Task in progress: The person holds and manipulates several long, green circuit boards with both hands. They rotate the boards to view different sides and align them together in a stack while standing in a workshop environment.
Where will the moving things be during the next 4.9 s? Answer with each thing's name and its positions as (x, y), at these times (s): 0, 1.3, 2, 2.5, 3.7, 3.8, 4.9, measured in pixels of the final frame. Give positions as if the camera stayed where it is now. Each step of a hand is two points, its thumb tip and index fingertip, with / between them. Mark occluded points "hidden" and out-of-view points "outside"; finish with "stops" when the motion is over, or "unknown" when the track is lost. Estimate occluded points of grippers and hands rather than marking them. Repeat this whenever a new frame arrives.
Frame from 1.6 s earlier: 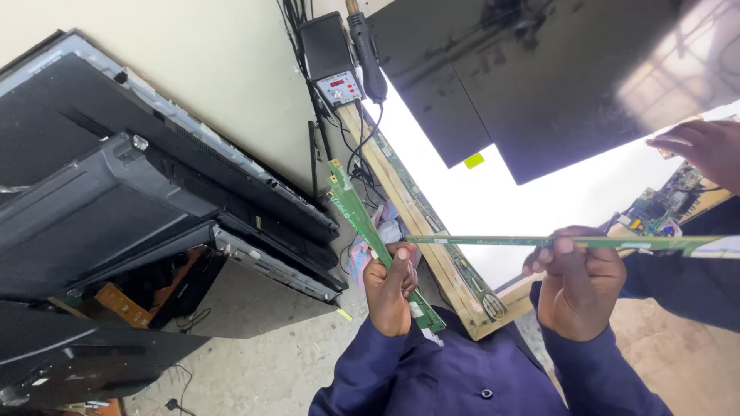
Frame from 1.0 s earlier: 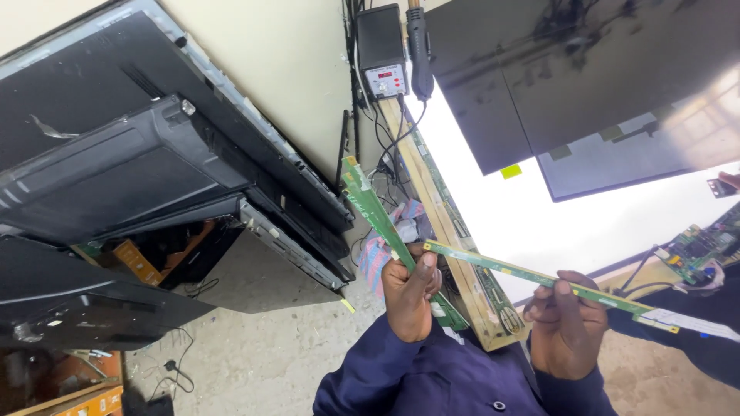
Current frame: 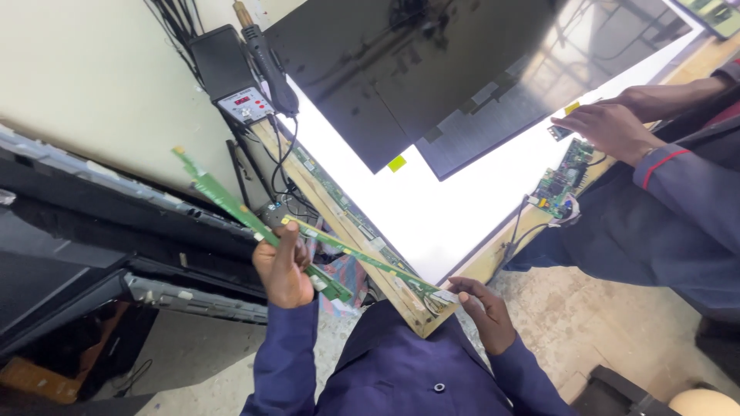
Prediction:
long green circuit board with wide white ribbon cable: (361, 257) (368, 209) stops
long green circuit board with small black tab: hidden hidden hidden hidden (329, 288) (326, 289) (311, 283)
long green circuit board with gold end pad: (259, 224) (288, 228) (332, 245) (340, 251) (306, 274) (300, 275) (285, 281)
long green circuit board with short white ribbon cable: (264, 237) (291, 236) (328, 253) (326, 255) (293, 278) (286, 278) (275, 289)
left hand: (295, 225)/(284, 257) (293, 235)/(310, 229) (332, 249)/(343, 244) (336, 253)/(349, 246) (308, 274)/(313, 249) (304, 276)/(307, 247) (284, 294)/(287, 260)
right hand: (461, 293)/(448, 284) (425, 271)/(422, 253) (395, 310)/(394, 282) (391, 302)/(391, 293) (368, 299)/(358, 300) (362, 297)/(351, 294) (355, 297)/(350, 289)

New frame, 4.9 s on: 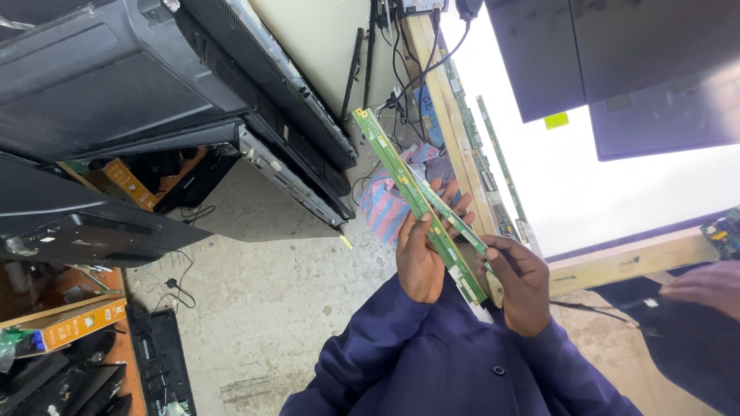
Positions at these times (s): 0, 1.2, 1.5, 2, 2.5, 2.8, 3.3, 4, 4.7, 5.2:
long green circuit board with small black tab: (451, 217) (456, 217) (466, 220) (446, 247) (412, 274) (414, 273) (454, 222) (450, 227) (451, 220) (525, 190)
long green circuit board with gold end pad: (423, 203) (420, 201) (424, 202) (415, 172) (411, 194) (412, 194) (413, 199) (413, 198) (411, 195) (429, 195)
long green circuit board with short white ribbon cable: (416, 208) (401, 204) (402, 204) (405, 208) (409, 212) (410, 210) (405, 208) (407, 211) (404, 209) (424, 203)
left hand: (429, 217)/(436, 183) (420, 207)/(421, 179) (416, 209)/(421, 179) (420, 210)/(435, 193) (404, 208)/(434, 189) (410, 208)/(436, 191) (411, 209)/(430, 191) (411, 210)/(436, 193) (409, 210)/(426, 195) (429, 199)/(449, 198)
right hand: (489, 250)/(483, 240) (483, 272)/(480, 275) (487, 272)/(481, 273) (487, 275)/(486, 260) (472, 287)/(474, 266) (470, 291)/(473, 267) (494, 283)/(486, 250) (492, 283)/(484, 254) (505, 284)/(495, 256) (541, 237)/(546, 218)

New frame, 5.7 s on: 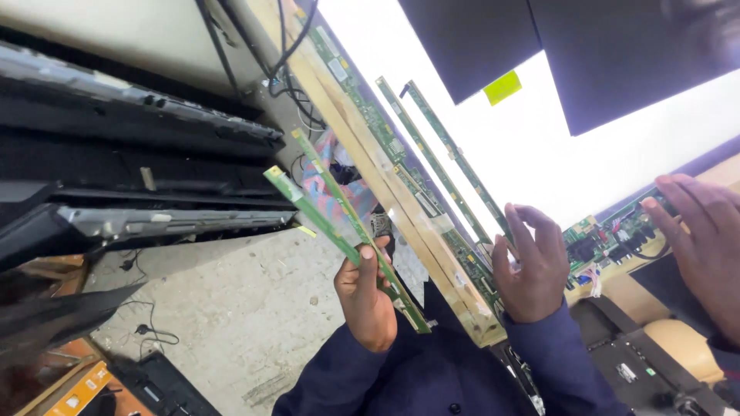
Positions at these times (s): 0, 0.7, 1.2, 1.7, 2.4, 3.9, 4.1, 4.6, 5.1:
long green circuit board with gold end pad: (358, 229) (388, 219) (400, 220) (399, 224) (397, 220) (503, 176) (499, 172) (508, 167) (488, 176)
long green circuit board with short white ribbon cable: (338, 242) (352, 227) (351, 221) (334, 218) (332, 219) (479, 266) (468, 262) (466, 258) (458, 251)
left hand: (365, 251)/(385, 256) (408, 228)/(400, 267) (405, 226)/(422, 244) (398, 223)/(409, 219) (399, 222)/(402, 244) (467, 228)/(488, 204) (470, 232)/(484, 203) (447, 222)/(489, 203) (448, 220)/(477, 197)
right hand: (505, 231)/(509, 206) (479, 282)/(486, 268) (493, 285)/(487, 270) (480, 278)/(496, 261) (480, 281)/(494, 263) (539, 253)/(562, 241) (545, 254)/(566, 242) (555, 260)/(576, 250) (534, 292)/(547, 237)

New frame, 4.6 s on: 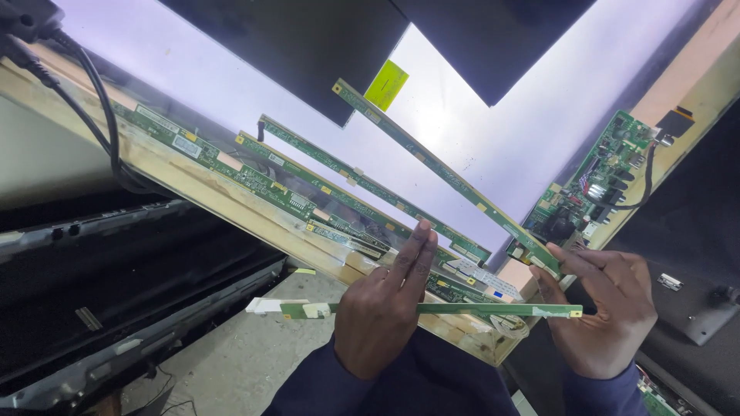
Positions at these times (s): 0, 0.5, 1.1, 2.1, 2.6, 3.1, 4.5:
long green circuit board with gold end pad: (447, 177) (441, 180) (427, 177) (450, 195) (471, 186) (473, 183) (416, 216)
long green circuit board with short white ribbon cable: (430, 309) (420, 303) (412, 296) (443, 325) (440, 321) (438, 318) (447, 317)
left hand: (398, 270)/(433, 234) (397, 268)/(417, 235) (382, 274)/(409, 234) (416, 280)/(439, 265) (411, 282)/(439, 260) (414, 280)/(442, 258) (415, 273)/(445, 255)
right hand: (536, 265)/(555, 248) (535, 291)/(527, 225) (506, 259)/(526, 237) (521, 325)/(530, 286) (530, 297)/(548, 276) (540, 307)/(538, 268) (511, 309)/(509, 286)

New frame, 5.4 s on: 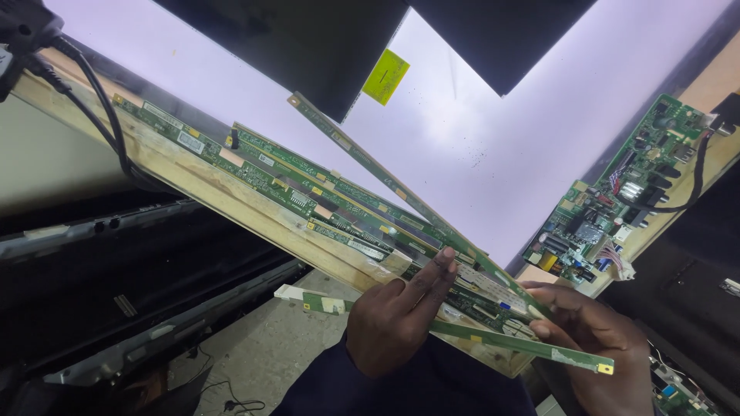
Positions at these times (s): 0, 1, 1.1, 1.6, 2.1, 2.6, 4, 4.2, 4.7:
long green circuit board with small black tab: (356, 192) (364, 208) (362, 218) (333, 334) (291, 354) (294, 343) outside outside outside
long green circuit board with gold end pad: (416, 206) (468, 186) (477, 189) (425, 209) (392, 192) (379, 192) (366, 299) stops
long green circuit board with short white ribbon cable: (456, 330) (436, 280) (434, 300) (347, 384) (332, 411) (338, 399) outside outside outside
left hand: (418, 279)/(454, 263) (407, 238)/(417, 258) (410, 250)/(418, 269) (423, 397)/(417, 373) (380, 394)/(375, 376) (368, 368)/(373, 363) outside unknown
right hand: (534, 325)/(533, 293) (574, 300)/(574, 260) (568, 284)/(576, 251) (514, 294)/(524, 269) (481, 271)/(493, 250) (487, 273)/(496, 253) outside outside outside

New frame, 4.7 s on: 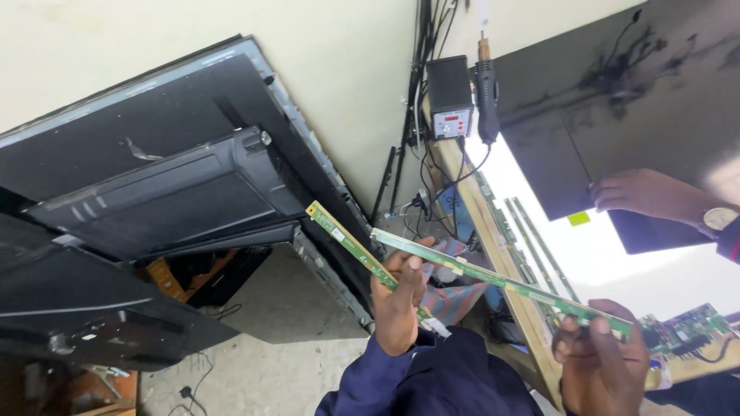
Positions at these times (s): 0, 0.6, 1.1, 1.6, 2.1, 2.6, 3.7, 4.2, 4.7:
long green circuit board with small black tab: (497, 281) (522, 298) (527, 305) (517, 312) (517, 315) (525, 312) (580, 309) (558, 253) (532, 285)
long green circuit board with short white ribbon cable: (370, 263) (349, 275) (349, 281) (330, 277) (338, 276) (357, 269) (401, 258) (421, 265) (455, 286)
left hand: (415, 264)/(428, 241) (405, 270)/(422, 249) (412, 274)/(429, 270) (395, 270)/(412, 257) (398, 270)/(413, 257) (407, 264)/(423, 253) (400, 267)/(418, 256) (415, 254)/(422, 264) (454, 279)/(458, 287)
right hand: (599, 322)/(596, 313) (630, 344)/(620, 320) (638, 349)/(627, 332) (638, 369)/(630, 349) (651, 378)/(626, 352) (652, 374)/(628, 351) (676, 367)/(635, 368) (593, 368)/(592, 339) (503, 367)/(497, 364)

